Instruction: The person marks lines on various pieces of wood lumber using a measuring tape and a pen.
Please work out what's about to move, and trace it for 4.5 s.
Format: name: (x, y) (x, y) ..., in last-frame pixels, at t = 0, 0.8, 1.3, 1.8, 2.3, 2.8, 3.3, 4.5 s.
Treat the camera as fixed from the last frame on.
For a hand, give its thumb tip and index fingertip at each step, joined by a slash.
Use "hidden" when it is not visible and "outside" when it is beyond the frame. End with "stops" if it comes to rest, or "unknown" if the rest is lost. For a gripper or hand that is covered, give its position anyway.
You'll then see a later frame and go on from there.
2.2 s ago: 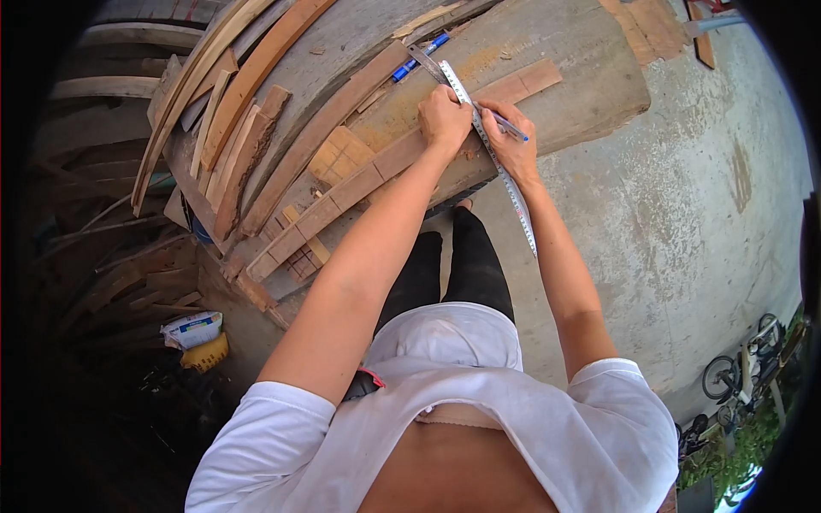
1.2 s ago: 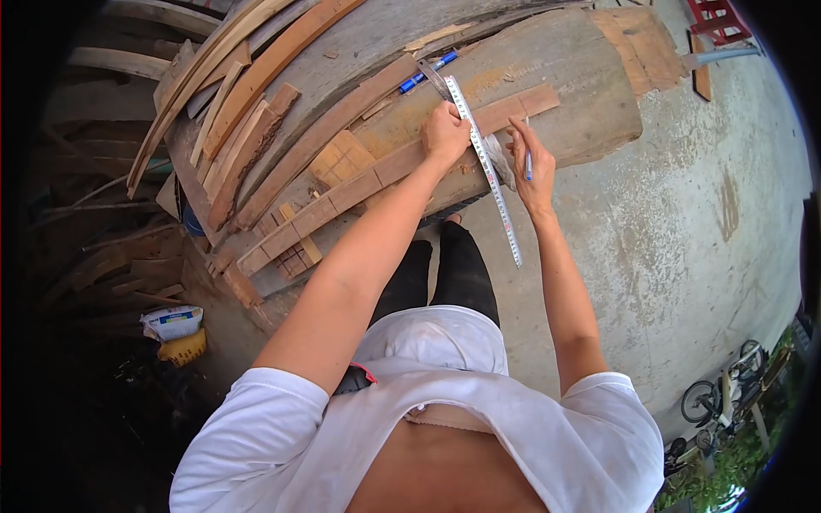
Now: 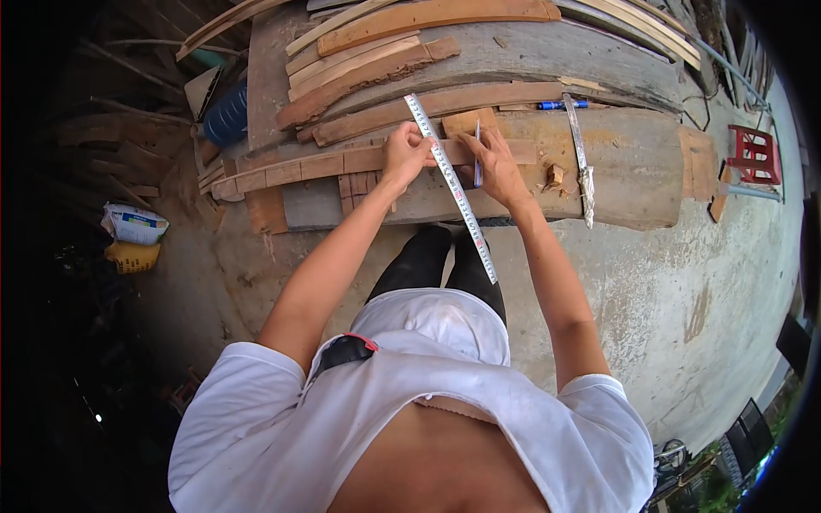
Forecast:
white measuring tape strip: (455, 187) (493, 199) (495, 200) (492, 199) stops
blue and clear ballpoint pen: (477, 156) (538, 181) (530, 183) (523, 179) (512, 179) (505, 188) (505, 198) (529, 174)
curved wooden slat with marked lines: (375, 158) (400, 155) (393, 156) (393, 156) (393, 156) (393, 156) (393, 156) (385, 159)
left hand: (432, 136)/(428, 134) (490, 149)/(487, 143) (490, 149)/(486, 142) (489, 149)/(486, 142) (491, 148)/(488, 141) (488, 149)/(485, 142) (488, 150)/(485, 142) (478, 139)/(473, 133)
right hand: (470, 162)/(465, 136) (531, 175)/(537, 156) (524, 165)/(525, 153) (515, 163)/(515, 154) (505, 165)/(507, 153) (500, 171)/(503, 157) (500, 179)/(503, 164) (527, 173)/(524, 150)

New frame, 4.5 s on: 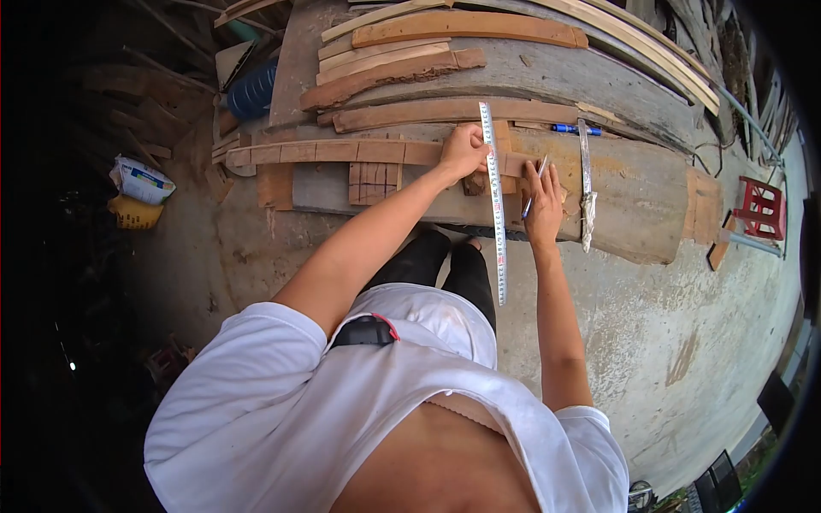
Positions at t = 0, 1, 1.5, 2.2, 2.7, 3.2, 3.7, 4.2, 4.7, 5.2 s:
white measuring tape strip: (496, 201) (352, 187) (347, 175) (329, 186) (351, 209) (353, 224) stops
blue and clear ballpoint pen: (534, 189) (590, 222) (421, 154) (487, 147) (425, 165) (419, 173) (365, 215) (353, 205) (345, 199) (341, 210)
curved wooden slat with marked lines: (398, 153) (411, 151) (403, 148) (427, 154) (458, 152) (457, 151) (453, 150) stops
left hand: (490, 148)/(486, 142) (295, 167)/(305, 165) (291, 160)/(298, 159) (288, 142)/(294, 145) (319, 159)/(321, 161) (338, 181)/(332, 171) (341, 180)/(335, 168) stops
right hand: (532, 187)/(532, 164) (584, 203)/(595, 193) (422, 165)/(415, 136) (488, 155)/(481, 131) (431, 174)/(420, 148) (409, 176)/(415, 156) (354, 204)/(358, 192) (340, 197)/(345, 186) (335, 192)/(338, 180) (332, 199)/(334, 188)

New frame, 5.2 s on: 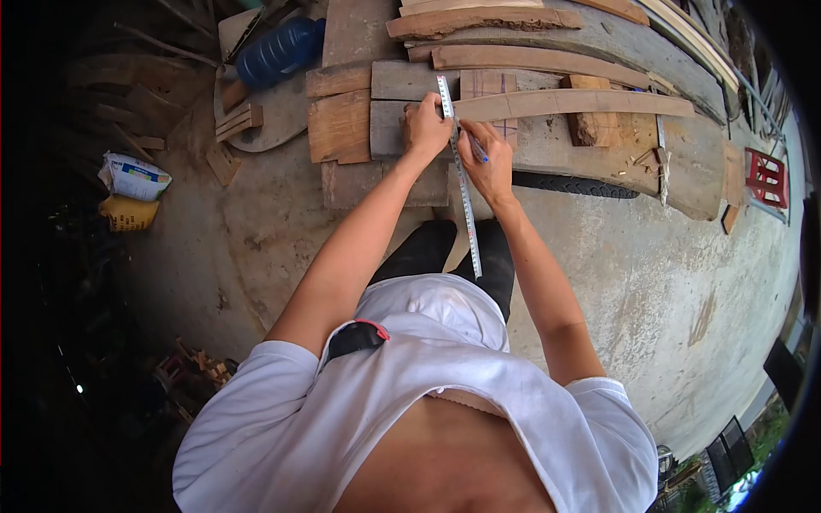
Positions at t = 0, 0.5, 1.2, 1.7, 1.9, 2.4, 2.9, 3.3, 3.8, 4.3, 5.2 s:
white measuring tape strip: (460, 174) (461, 174) (462, 174) (462, 175) (462, 174) (461, 174) (462, 173) (462, 173) (486, 165) (513, 163) (515, 159)
blue and clear ballpoint pen: (476, 147) (478, 156) (473, 144) (471, 138) (478, 165) (477, 163) (476, 161) (476, 167) (519, 184) (556, 161) (535, 128)
left hand: (446, 117)/(439, 102) (445, 118)/(440, 104) (443, 113)/(439, 99) (448, 116)/(440, 102) (449, 118)/(441, 105) (446, 118)/(438, 103) (449, 118)/(443, 103) (449, 117)/(442, 102) (475, 108)/(466, 89) (498, 107)/(489, 92) (495, 103)/(489, 89)
right hand: (465, 133)/(464, 121) (465, 142)/(465, 129) (464, 131)/(464, 118) (461, 125)/(461, 111) (465, 147)/(464, 133) (465, 145)/(465, 130) (465, 143)/(464, 129) (467, 152)/(466, 138) (510, 167)/(511, 153) (550, 145)/(549, 134) (526, 114)/(524, 103)

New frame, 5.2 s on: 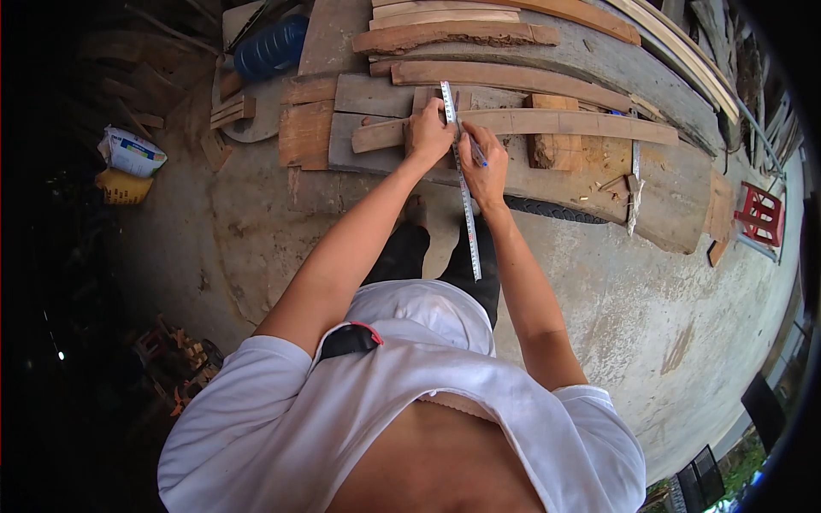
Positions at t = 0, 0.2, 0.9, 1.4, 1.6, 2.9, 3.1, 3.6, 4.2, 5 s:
white measuring tape strip: (463, 178) (463, 179) (462, 179) (461, 179) (463, 178) (463, 178) (462, 179) (468, 180) (510, 175) (510, 174)
blue and clear ballpoint pen: (476, 150) (473, 163) (468, 155) (472, 178) (475, 154) (472, 170) (469, 151) (499, 200) (544, 193) (537, 143)
left hand: (448, 121)/(444, 107) (450, 123)/(445, 108) (449, 121)/(445, 105) (449, 122)/(444, 105) (449, 121)/(444, 107) (449, 121)/(445, 106) (446, 121)/(443, 104) (461, 125)/(454, 109) (500, 120)/(495, 105) (502, 119)/(495, 100)
right hand: (467, 135)/(468, 124) (462, 145)/(464, 133) (460, 140)/(462, 125) (464, 158)/(464, 144) (466, 139)/(467, 126) (462, 151)/(463, 137) (459, 137)/(461, 123) (492, 183)/(494, 170) (538, 175)/(540, 162) (527, 126)/(525, 117)

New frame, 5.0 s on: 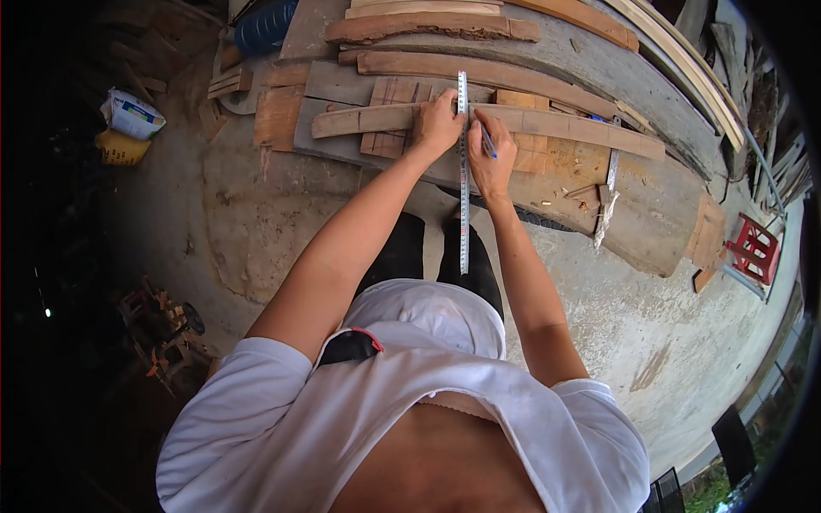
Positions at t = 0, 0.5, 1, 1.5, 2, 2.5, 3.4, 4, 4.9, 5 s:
white measuring tape strip: (464, 171) (464, 171) (464, 171) (465, 171) (469, 169) (510, 168) stops
blue and clear ballpoint pen: (488, 141) (483, 161) (477, 158) (479, 149) (498, 186) (538, 171) (535, 145) (533, 161) (551, 175) (557, 181)
left hand: (461, 113)/(457, 93) (462, 113)/(457, 94) (462, 114)/(458, 95) (458, 111)/(455, 91) (467, 114)/(462, 97) (512, 113)/(510, 94) stops
right hand: (477, 123)/(478, 112) (475, 140)/(475, 128) (472, 139)/(474, 126) (471, 130)/(473, 116) (492, 169)/(494, 155) (535, 152)/(538, 140) (530, 131)/(533, 119) (529, 141)/(532, 127) (543, 154)/(543, 147) (551, 161)/(551, 152)

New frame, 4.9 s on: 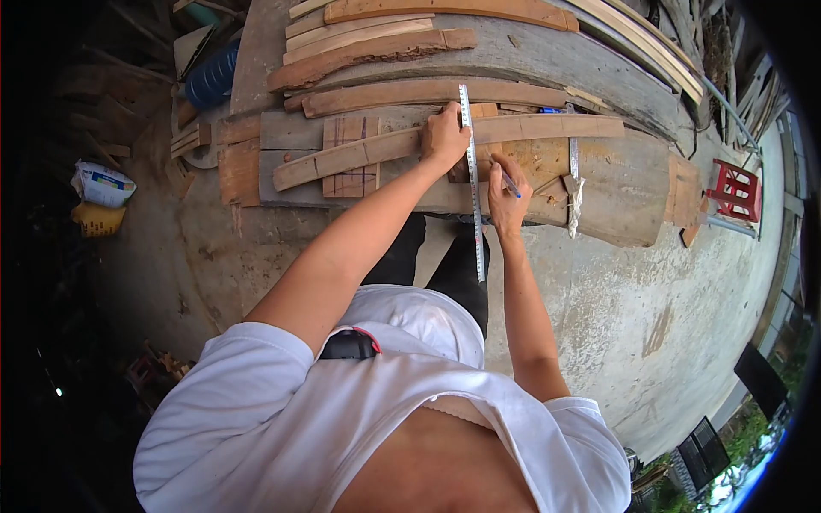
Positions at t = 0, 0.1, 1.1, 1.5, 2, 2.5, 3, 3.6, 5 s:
white measuring tape strip: (473, 181) (476, 181) (522, 173) (521, 175) (521, 175) (522, 174) (522, 174) (500, 180) (486, 194)
blue and clear ballpoint pen: (509, 182) (517, 186) (555, 154) (554, 151) (553, 163) (551, 163) (569, 169) (548, 140) (538, 163)
curved wooden slat with marked lines: (450, 133) (450, 133) (481, 130) (481, 130) (472, 132) (475, 131) (475, 131) (456, 131) (453, 140)
left hand: (465, 127)/(459, 114) (465, 124)/(459, 111) (511, 122)/(501, 108) (510, 123)/(502, 106) (510, 123)/(502, 107) (512, 124)/(503, 107) (512, 124)/(503, 107) (487, 127)/(476, 108) (487, 141)/(480, 119)
right hand: (498, 164)/(497, 156) (507, 168)/(505, 159) (545, 140)/(542, 131) (543, 136)/(539, 127) (541, 147)/(539, 138) (541, 148)/(539, 139) (558, 155)/(557, 141) (537, 152)/(535, 126) (524, 152)/(521, 143)

